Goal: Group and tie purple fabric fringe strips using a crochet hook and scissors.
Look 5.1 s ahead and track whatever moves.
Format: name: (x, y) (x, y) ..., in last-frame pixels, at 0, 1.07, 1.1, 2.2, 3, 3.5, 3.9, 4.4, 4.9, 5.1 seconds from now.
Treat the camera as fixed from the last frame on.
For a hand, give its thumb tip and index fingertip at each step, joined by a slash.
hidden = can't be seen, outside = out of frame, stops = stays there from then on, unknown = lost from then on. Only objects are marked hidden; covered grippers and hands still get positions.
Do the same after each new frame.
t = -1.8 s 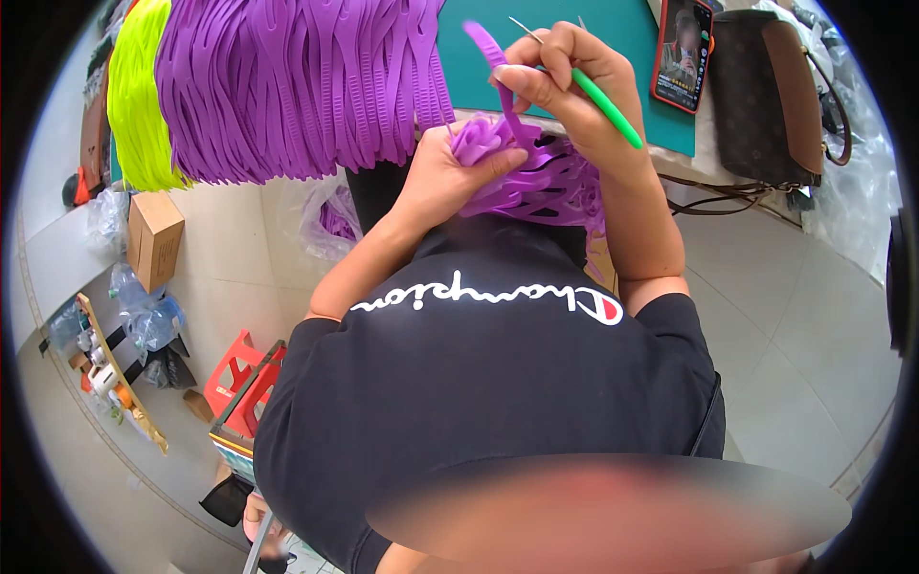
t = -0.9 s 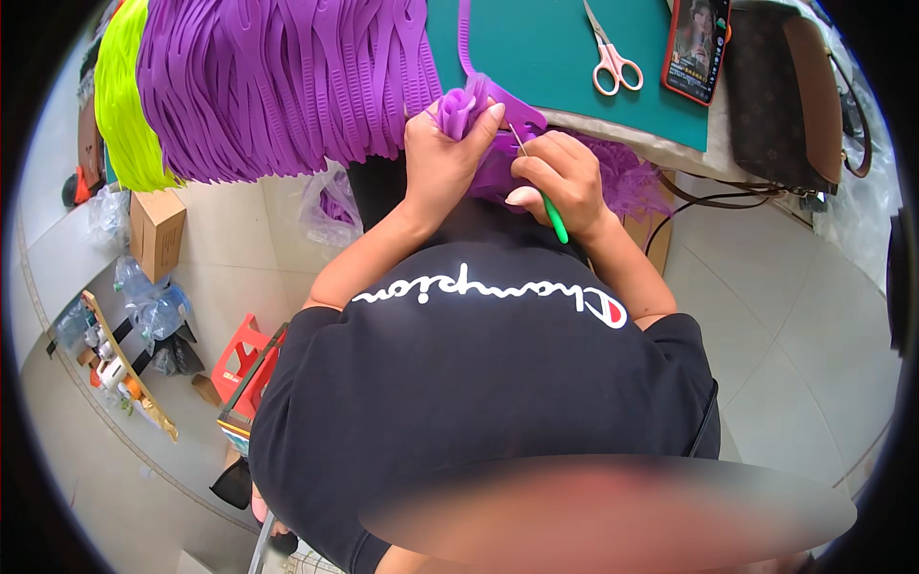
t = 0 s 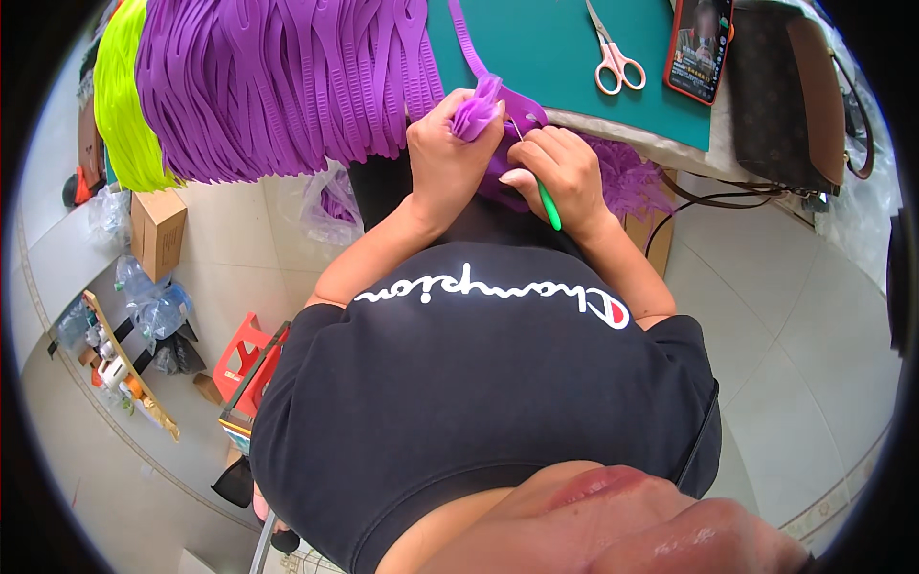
green-handled hook tool: (546, 198) (584, 135) (586, 135) (611, 171) (595, 171) (659, 127) (618, 85) (646, 136) (630, 223) (622, 225)
pink-handled scissors: (612, 55) (612, 55) (612, 55) (612, 55) (612, 55) (612, 55) (613, 50) (598, 116) (576, 192) (572, 193)
bundle of purple strips: (488, 126) (487, 136) (487, 137) (491, 143) (499, 162) (524, 182) (522, 164) stops
purple slotted strip: (517, 112) (517, 107) (517, 108) (523, 132) (523, 141) hidden hidden hidden hidden hidden
left hand: (500, 110)/(490, 109) (506, 109)/(495, 112) (507, 113)/(496, 114) (499, 133)/(497, 116) (518, 167)/(514, 132) (542, 169)/(555, 166) (547, 152)/(555, 129) (539, 140)/(544, 123) stops
right hand: (496, 178)/(522, 158) (528, 112)/(566, 122) (528, 113)/(566, 122) (547, 158)/(592, 165) (539, 157)/(586, 154) (644, 72)/(626, 44) (610, 84)/(625, 54) (615, 119)/(620, 96) (587, 229)/(572, 210) (578, 234)/(568, 209)

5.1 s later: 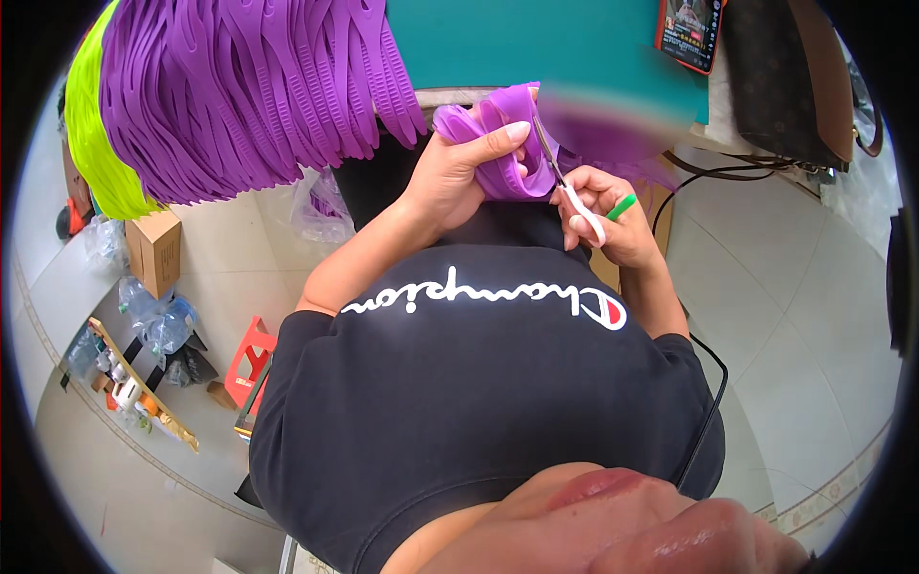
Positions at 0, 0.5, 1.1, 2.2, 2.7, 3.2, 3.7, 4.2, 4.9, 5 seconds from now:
green-handled hook tool: (619, 208) (612, 204) (609, 198) (695, 89) (679, 84) (532, 183) (567, 144) (783, 141) (812, 197) (757, 175)
pink-handled scissors: (561, 178) (557, 178) (553, 171) (567, 30) stops
bundle of purple strips: (503, 145) (504, 145) (504, 149) (476, 164) (479, 169) (478, 219) (470, 183) (458, 205) (520, 177) (520, 177)
purple slotted strip: hidden hidden hidden hidden hidden hidden (499, 144) (669, 119) (723, 169) (665, 129)
left hand: (522, 126)/(527, 101) (521, 125)/(537, 98) (529, 142)/(542, 110) (471, 145)/(483, 154) (483, 151)/(492, 162) (512, 237)/(506, 226) (488, 199)/(486, 172) (387, 259)/(386, 249) (433, 196)/(430, 169) (476, 200)/(478, 150)
right hand: (571, 221)/(559, 194) (559, 217)/(552, 186) (557, 209)/(550, 179) (693, 69)/(708, 36) (678, 71)/(689, 33) (516, 215)/(507, 181) (531, 152)/(534, 144) (783, 124)/(767, 105) (793, 161)/(779, 146) (714, 136)/(705, 125)

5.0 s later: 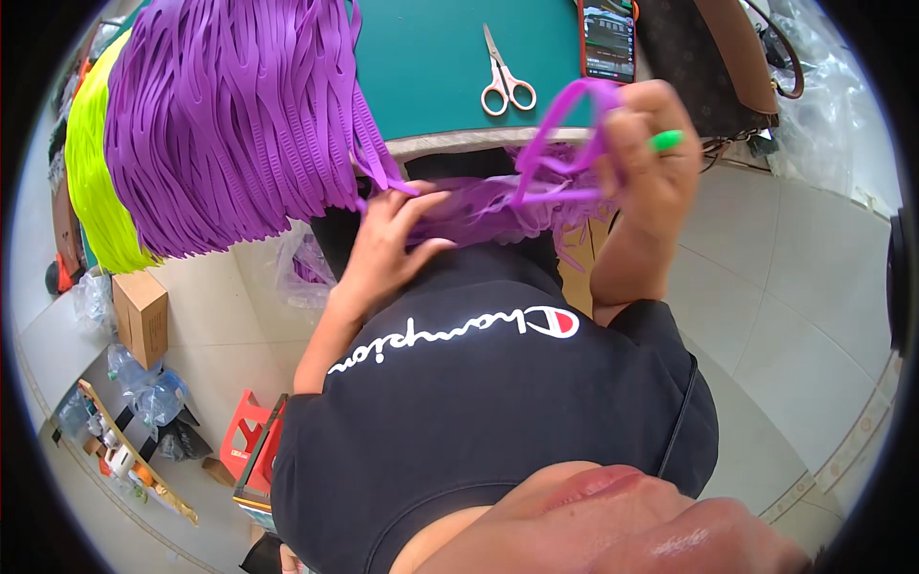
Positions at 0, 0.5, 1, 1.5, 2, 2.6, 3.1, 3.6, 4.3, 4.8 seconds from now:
green-handled hook tool: (665, 141) (524, 130) (506, 166) (550, 155) (646, 194) (573, 168) (520, 102) (508, 91) (692, 52) hidden
bundle of purple strips: (481, 211) (481, 211) (481, 211) (481, 211) (481, 211) (481, 211) (481, 211) (466, 200) (467, 192) (471, 198)
purple slotted strip: (574, 129) (459, 152) (440, 170) (401, 171) (260, 184) (279, 186) (469, 119) (476, 119) (587, 57) hidden
left hand: (442, 244)/(438, 197) (485, 212)/(510, 189) (436, 149)/(462, 137) (379, 165)/(412, 141) (136, 227)/(157, 156) (288, 177)/(320, 131) (451, 183)/(450, 149) (450, 166)/(453, 161) (432, 234)/(433, 230) (515, 275)/(516, 270)
right hand: (615, 121)/(609, 116) (499, 141)/(473, 132) (477, 175)/(463, 170) (528, 157)/(521, 162) (638, 195)/(640, 196) (539, 171)/(545, 162) (475, 118)/(477, 120) (481, 99)/(479, 98) (691, 66)/(666, 50) unknown

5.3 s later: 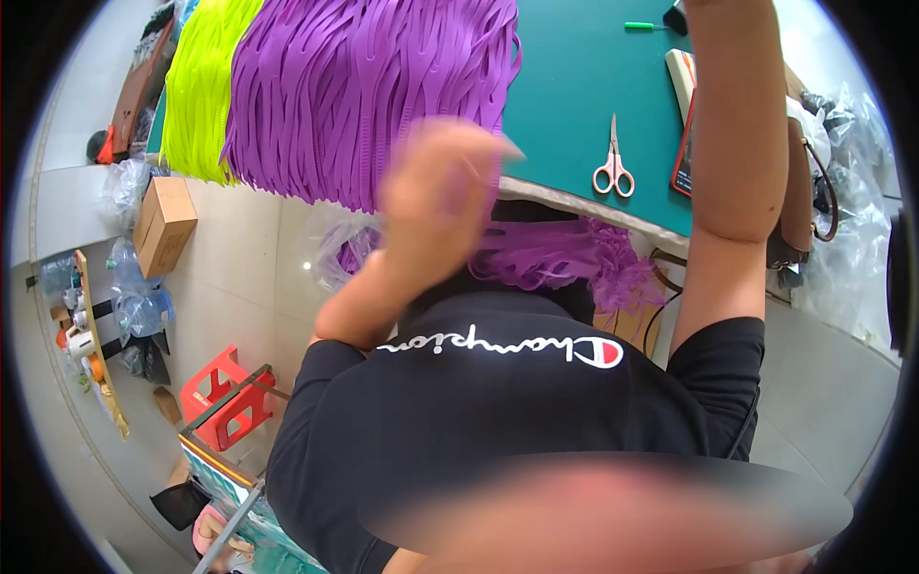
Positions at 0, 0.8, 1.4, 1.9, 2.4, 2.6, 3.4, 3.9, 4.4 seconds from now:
green-handled hook tool: hidden outside hidden hidden (533, 133) (590, 245) (623, 244) (787, 327) (710, 244)
bundle of purple strips: (534, 255) (534, 255) (534, 255) (534, 255) (534, 255) (544, 254) (517, 238) (647, 305) (581, 248)
purple slotted strip: hidden (486, 15) (486, 71) (408, 61) hidden hidden hidden hidden hidden
left hand: (494, 182)/(487, 157) (467, 62)/(442, 21) (434, 170)/(446, 173) (445, 165)/(419, 127) (491, 253)/(485, 253) (495, 238)/(494, 239) (424, 242)/(408, 209) (469, 287)/(472, 262) (579, 240)/(591, 239)

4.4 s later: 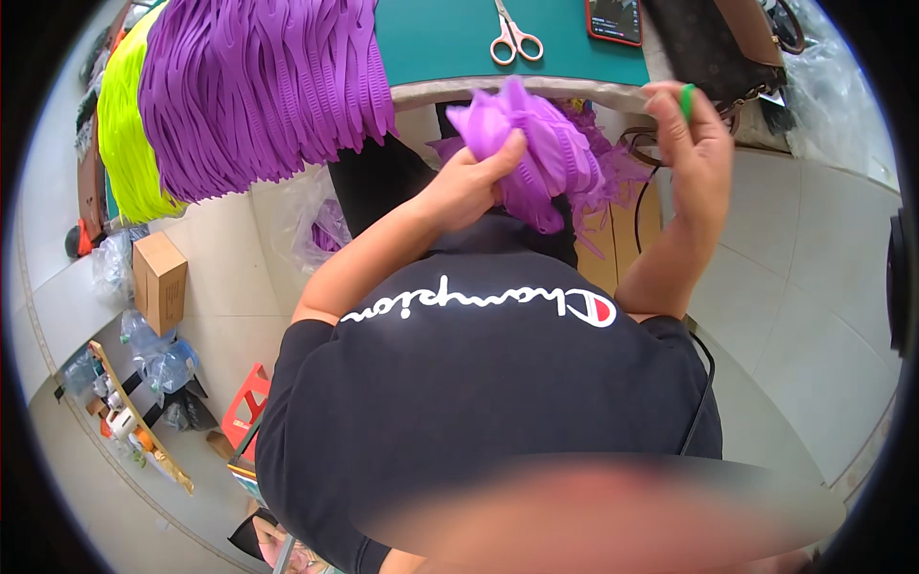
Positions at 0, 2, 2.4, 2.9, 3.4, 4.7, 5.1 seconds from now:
green-handled hook tool: (686, 102) (595, 104) (589, 106) (587, 144) (809, 199) (557, 187) (558, 188)
bundle of purple strips: (528, 149) (464, 103) (456, 107) (471, 110) (486, 147) (443, 113) (443, 113)
left hand: (526, 141)/(544, 139) (485, 118)/(475, 97) (490, 116)/(483, 96) (501, 132)/(496, 112) (480, 167)/(480, 154) (483, 113)/(484, 110) (484, 114)/(487, 112)
right hand: (651, 98)/(640, 80) (567, 102)/(555, 106) (558, 102)/(545, 100) (550, 113)/(557, 100) (806, 141)/(806, 147) (517, 145)/(518, 132) (513, 145)/(514, 130)

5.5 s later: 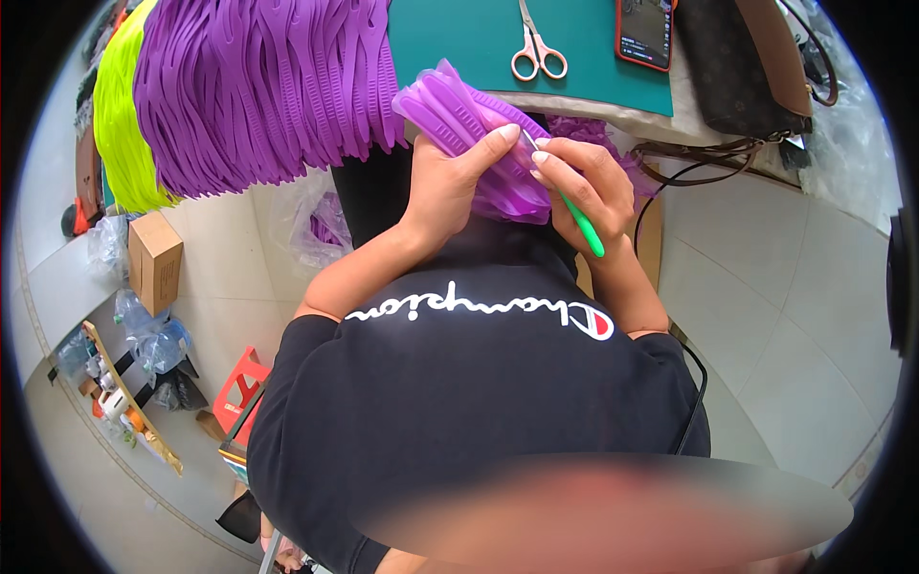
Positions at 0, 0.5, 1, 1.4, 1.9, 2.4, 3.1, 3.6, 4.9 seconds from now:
green-handled hook tool: (577, 217) (628, 161) (693, 215) (680, 149) (652, 66) outside (586, 129) (700, 8) (578, 127)
bundle of purple strips: (474, 139) (489, 139) (471, 163) (469, 176) (413, 185) (456, 140) (444, 120) (475, 162) (442, 113)
purple slotted strip: hidden (542, 144) (604, 214) (727, 244) (765, 262) (544, 39) (543, 27) stops
left hand: (509, 130)/(512, 127) (512, 137)/(511, 129) (473, 144)/(474, 130) (389, 130)/(401, 115) (384, 161)/(405, 153) (473, 135)/(470, 107) (478, 110)/(470, 92) (484, 215)/(500, 172) (474, 98)/(471, 90)
right hand: (539, 165)/(541, 155) (582, 136)/(575, 133) (653, 227)/(677, 211) (851, 346)/(846, 344) (887, 317)/(885, 311) outside (533, 114)/(524, 113) outside (519, 97)/(537, 97)

